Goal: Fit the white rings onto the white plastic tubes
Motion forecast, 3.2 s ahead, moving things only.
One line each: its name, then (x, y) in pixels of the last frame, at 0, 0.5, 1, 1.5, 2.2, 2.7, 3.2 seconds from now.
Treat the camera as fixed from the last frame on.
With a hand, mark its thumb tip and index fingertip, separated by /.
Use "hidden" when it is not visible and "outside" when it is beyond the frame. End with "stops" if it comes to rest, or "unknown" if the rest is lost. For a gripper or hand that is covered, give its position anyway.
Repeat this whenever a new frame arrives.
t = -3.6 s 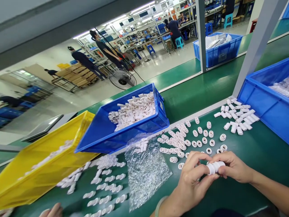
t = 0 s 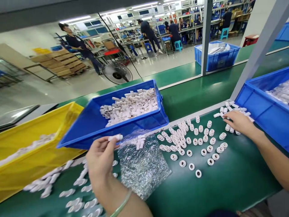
white flanged ring insert: (116, 138) (133, 138) (184, 149) (187, 145) (181, 176) (189, 162) (205, 112)
white plastic tube: (217, 115) (213, 115) (194, 130) (195, 132) (186, 158) (189, 149) (205, 114)
left hand: (120, 133)/(111, 137) (132, 141)/(133, 134) (187, 153)/(183, 149) (190, 150)/(186, 144) outside/(196, 146) (203, 187)/(189, 135) (167, 155)/(152, 123)
right hand: (224, 119)/(222, 118) (213, 115)/(211, 115) (195, 130)/(193, 125) (195, 134)/(191, 129) (187, 158)/(183, 155) (189, 150)/(182, 147) (208, 112)/(203, 112)

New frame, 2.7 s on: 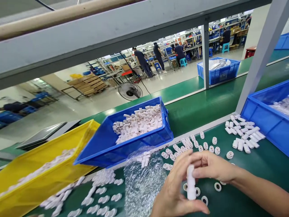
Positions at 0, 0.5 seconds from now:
white flanged ring insert: (191, 190) (211, 127)
white plastic tube: (191, 174) (211, 129)
left hand: outside/(190, 159) (169, 182)/(156, 147)
right hand: (191, 176)/(185, 171) (214, 128)/(209, 127)

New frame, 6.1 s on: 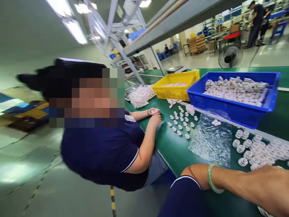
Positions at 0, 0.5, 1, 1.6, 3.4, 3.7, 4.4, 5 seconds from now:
white flanged ring insert: hidden hidden (219, 118) (208, 118) hidden hidden hidden hidden
white flanged ring insert: hidden hidden hidden hidden hidden (232, 113) (285, 155) outside

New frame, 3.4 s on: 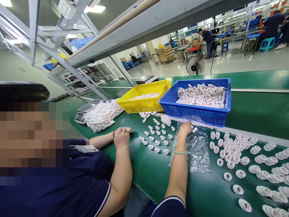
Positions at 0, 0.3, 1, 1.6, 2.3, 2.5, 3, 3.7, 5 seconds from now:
white flanged ring insert: hidden (203, 121) (247, 154) (250, 153) outside outside outside outside hidden
white plastic tube: hidden hidden (265, 158) (261, 161) outside outside outside outside hidden
white flanged ring insert: hidden hidden hidden hidden (206, 123) (208, 121) (201, 115) (206, 114) (248, 155)
white plastic tube: hidden hidden hidden hidden hidden hidden hidden outside (271, 164)

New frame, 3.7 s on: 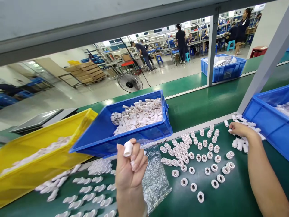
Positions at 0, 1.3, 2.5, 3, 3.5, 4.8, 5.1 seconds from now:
white flanged ring insert: (128, 149) (177, 167) hidden (184, 158) (202, 134) hidden hidden
white plastic tube: (230, 130) (188, 167) hidden (196, 155) (211, 133) hidden hidden
left hand: (120, 144)/(134, 143) (181, 170)/(182, 163) (186, 190)/(184, 189) (161, 161)/(158, 150) (148, 154)/(145, 155) (134, 158)/(131, 153) (136, 160)/(134, 155)
right hand: (228, 129)/(229, 128) (187, 173)/(182, 164) unknown

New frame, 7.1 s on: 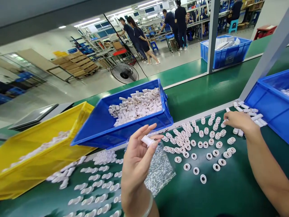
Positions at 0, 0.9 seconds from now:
left hand: (156, 142)/(149, 126) (145, 144)/(151, 132)
right hand: (226, 122)/(226, 123) (232, 120)/(235, 120)

